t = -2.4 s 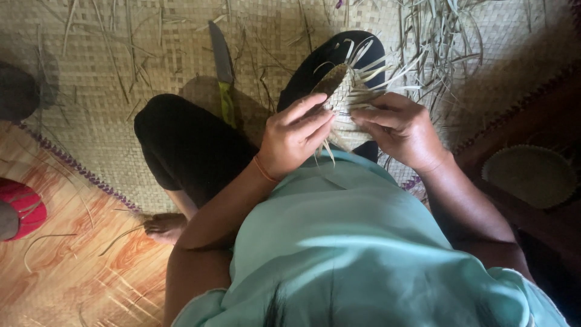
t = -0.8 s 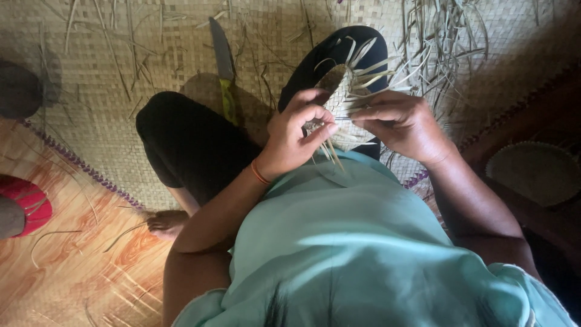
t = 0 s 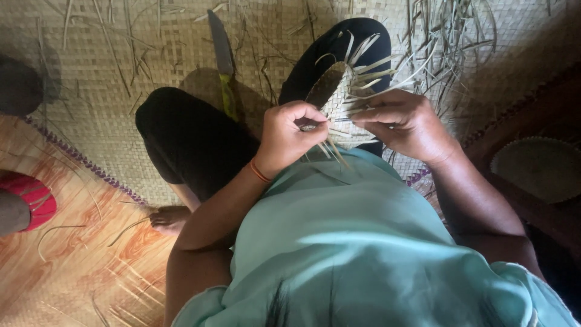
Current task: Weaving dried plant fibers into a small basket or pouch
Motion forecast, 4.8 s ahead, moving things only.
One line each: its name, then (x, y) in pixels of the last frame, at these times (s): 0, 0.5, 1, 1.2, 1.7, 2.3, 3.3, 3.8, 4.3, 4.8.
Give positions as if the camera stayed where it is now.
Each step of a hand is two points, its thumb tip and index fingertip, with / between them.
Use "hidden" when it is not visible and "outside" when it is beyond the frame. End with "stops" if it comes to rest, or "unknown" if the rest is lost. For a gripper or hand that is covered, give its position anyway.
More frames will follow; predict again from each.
left hand: (329, 126)/(326, 121) (326, 130)/(325, 122) (327, 132)/(326, 124) (327, 132)/(325, 123) (329, 127)/(324, 118) (322, 132)/(323, 114) (319, 122)/(322, 115) (318, 120)/(319, 109) (319, 123)/(310, 101) (316, 122)/(311, 85)

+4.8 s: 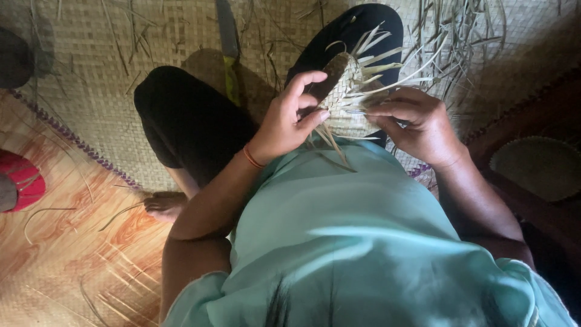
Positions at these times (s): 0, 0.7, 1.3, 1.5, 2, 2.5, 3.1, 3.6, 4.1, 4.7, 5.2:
small metal weaving tool with white handle: (358, 111) (362, 109) (361, 99) (362, 97) (363, 98) (363, 98) (364, 102) (364, 102) (365, 103) stops
left hand: (325, 112)/(322, 73) (329, 108)/(327, 73) (330, 112)/(336, 102) (325, 110)/(336, 103) (331, 107)/(335, 103) (333, 108)/(335, 104) (335, 110)/(335, 108) (332, 109)/(332, 107) (338, 111)/(340, 106) (338, 111)/(342, 104) (335, 115)/(326, 90)
right hand: (372, 115)/(366, 110) (376, 114)/(371, 107) (370, 106)/(371, 100) (373, 104)/(375, 98) (373, 105)/(374, 99) (374, 104)/(375, 99) (373, 106)/(372, 101) (374, 107)/(373, 102) (374, 105)/(372, 101) (376, 108)/(374, 104) (379, 109)/(373, 107)

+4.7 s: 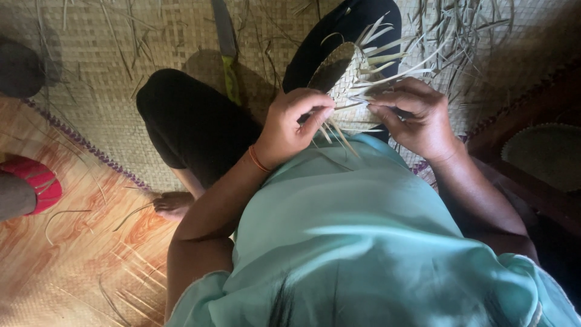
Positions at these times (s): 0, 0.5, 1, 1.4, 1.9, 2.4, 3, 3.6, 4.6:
small metal weaving tool with white handle: (361, 100) (362, 103) (362, 102) (381, 126) (388, 123) (388, 120) stops
left hand: (332, 108)/(336, 101) (330, 112)/(320, 87) (334, 108)/(316, 84) (330, 108)/(326, 71) (328, 108)/(321, 68) (329, 102)/(320, 76) (331, 107)/(318, 70) (334, 106)/(323, 66) (336, 107)/(314, 60)
right hand: (373, 103)/(370, 99) (375, 104)/(369, 102) (373, 104)/(369, 101) (359, 115)/(359, 106) (361, 118)/(362, 110) (361, 110)/(362, 107) (360, 112)/(362, 108) (360, 113)/(361, 109) (363, 113)/(358, 100)

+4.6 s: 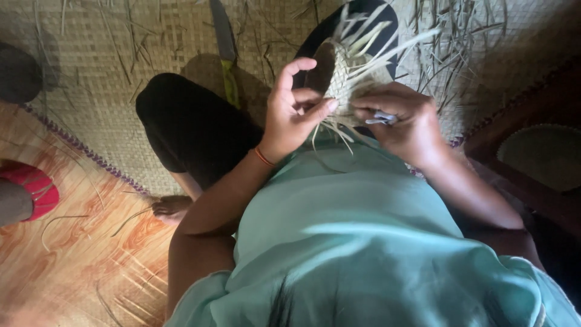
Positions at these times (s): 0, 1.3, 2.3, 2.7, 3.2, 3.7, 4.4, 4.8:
small woven fiber basket: (350, 82) (335, 71) (346, 76) stops
small metal weaving tool with white handle: (381, 119) (363, 107) (363, 106) (380, 102) (376, 94) (377, 85) (398, 80) (382, 93)
left hand: (333, 108)/(312, 62) (335, 88)/(320, 73) (336, 96)/(324, 63) (330, 94)/(318, 57) (334, 98)/(320, 61) (331, 95)/(319, 66) (326, 89)/(309, 53) (322, 82)/(318, 52)
right hand: (360, 114)/(355, 101) (346, 90)/(345, 89) (362, 103)/(367, 87) (357, 93)/(355, 78) (362, 93)/(359, 91) (362, 83)/(362, 81) (365, 77)/(369, 71) (362, 95)/(363, 87)

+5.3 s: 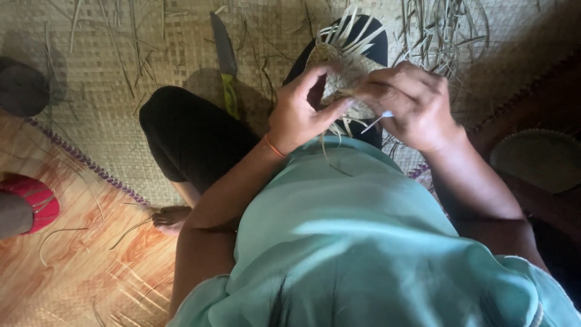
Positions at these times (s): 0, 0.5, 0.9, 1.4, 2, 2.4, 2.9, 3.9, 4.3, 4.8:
small woven fiber basket: (342, 82) (346, 90) (344, 97) stops
small metal weaving tool with white handle: (379, 119) (390, 79) (362, 105) (346, 106) (344, 103) (344, 102) (343, 103) (341, 104) (339, 104) (349, 100)
left hand: (356, 101)/(341, 67) (332, 88)/(344, 71) (331, 98)/(349, 80) (336, 100)/(352, 80) (333, 99)/(349, 79) (330, 98)/(347, 80) (331, 100)/(351, 73) (323, 107)/(334, 99) (322, 106)/(331, 103) (334, 117)/(338, 117)
right hand: (362, 90)/(363, 90) (400, 61)/(398, 41) (375, 111)/(363, 98) (374, 112)/(356, 109) (377, 112)/(355, 108) (379, 112)/(354, 107) (377, 118)/(356, 107) (359, 104)/(353, 104) (357, 107)/(351, 104) (359, 112)/(354, 109)

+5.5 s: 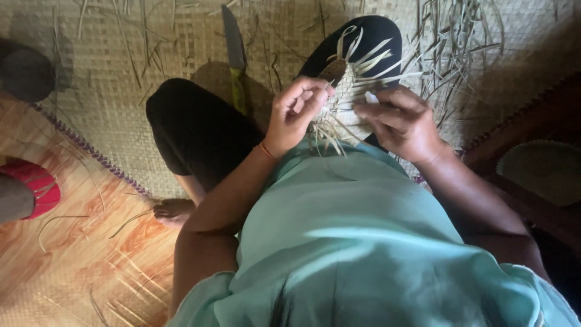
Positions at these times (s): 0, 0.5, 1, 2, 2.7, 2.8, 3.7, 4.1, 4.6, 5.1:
small metal weaving tool with white handle: (369, 99) (359, 104) (362, 104) (361, 104) (360, 108) (361, 109) (378, 103) (379, 103) (384, 113) (402, 108)
left hand: (325, 97)/(330, 88) (313, 96)/(317, 96) (335, 139)/(337, 139) (328, 112)/(329, 109) (336, 120)/(332, 108) (336, 119)/(332, 104) (328, 118)/(332, 118) (340, 127)/(335, 120) (329, 116)/(326, 120) (333, 113)/(318, 130)
right hand: (365, 110)/(357, 109) (357, 115)/(359, 111) (360, 112)/(360, 110) (360, 110)/(363, 108) (362, 115)/(361, 112) (362, 116)/(361, 112) (369, 120)/(353, 113) (378, 117)/(352, 111) (375, 122)/(354, 119) (399, 116)/(376, 114)

